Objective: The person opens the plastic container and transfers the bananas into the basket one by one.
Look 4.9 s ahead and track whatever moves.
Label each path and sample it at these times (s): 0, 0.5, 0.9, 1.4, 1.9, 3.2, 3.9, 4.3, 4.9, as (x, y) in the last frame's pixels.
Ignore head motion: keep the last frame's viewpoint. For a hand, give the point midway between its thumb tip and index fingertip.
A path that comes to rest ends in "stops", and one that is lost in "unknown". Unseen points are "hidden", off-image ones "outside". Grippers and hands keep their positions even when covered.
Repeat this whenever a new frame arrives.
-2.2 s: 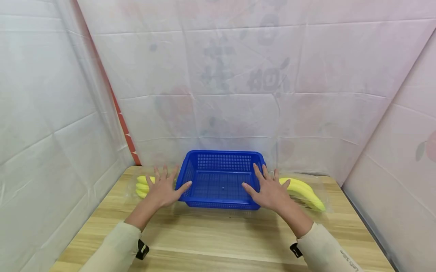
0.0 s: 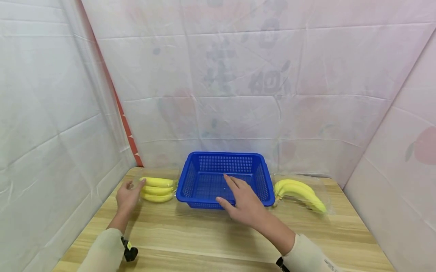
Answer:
right hand: (224, 188) (194, 211) (184, 222) (180, 212) (174, 211) unknown

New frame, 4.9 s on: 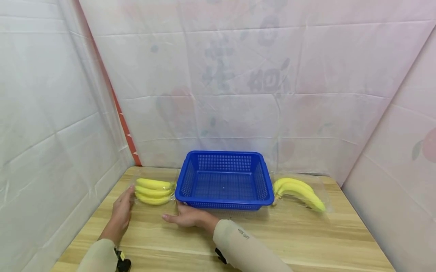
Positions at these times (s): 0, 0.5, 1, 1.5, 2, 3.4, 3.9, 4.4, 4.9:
clear plastic container of bananas: (153, 190) (153, 191) (152, 192) (152, 195) (152, 195) (152, 196) (152, 197) (152, 200) (150, 208)

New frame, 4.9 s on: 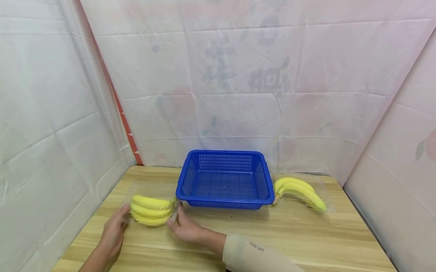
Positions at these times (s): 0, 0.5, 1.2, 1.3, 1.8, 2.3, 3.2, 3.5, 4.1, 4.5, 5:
clear plastic container of bananas: (151, 207) (150, 213) (149, 216) (149, 217) (150, 216) (151, 221) (153, 226) (158, 228) (171, 231) (177, 232) (178, 232)
left hand: (131, 205) (129, 213) (129, 216) (130, 214) (130, 213) (129, 219) (131, 228) (131, 225) (144, 231) (154, 237) (157, 237)
right hand: (175, 211) (176, 218) (176, 222) (176, 222) (178, 222) (183, 223) (185, 227) (189, 229) (204, 233) (212, 235) (213, 235)

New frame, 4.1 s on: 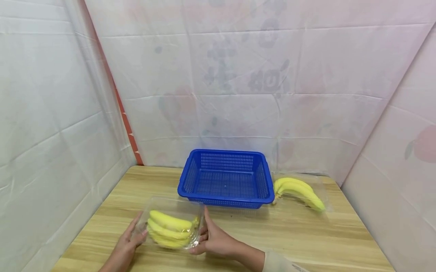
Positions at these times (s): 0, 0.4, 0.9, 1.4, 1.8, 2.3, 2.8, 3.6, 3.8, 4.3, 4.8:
clear plastic container of bananas: (170, 225) (176, 227) (177, 226) stops
left hand: (146, 224) (155, 230) (157, 230) (157, 229) (157, 229) (158, 229) (158, 229) stops
right hand: (202, 229) (210, 230) (211, 231) (211, 231) (211, 231) (211, 230) (211, 230) (213, 229) (213, 227) (213, 224) (200, 225)

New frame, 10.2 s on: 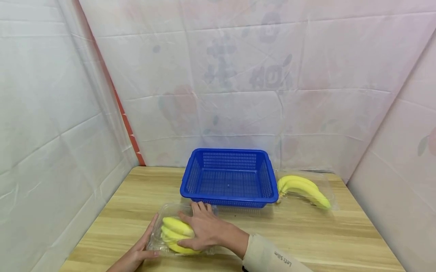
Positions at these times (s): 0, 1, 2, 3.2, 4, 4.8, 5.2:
right hand: (179, 230) (179, 230) (178, 230) (178, 228) (178, 231) (197, 232) (197, 232)

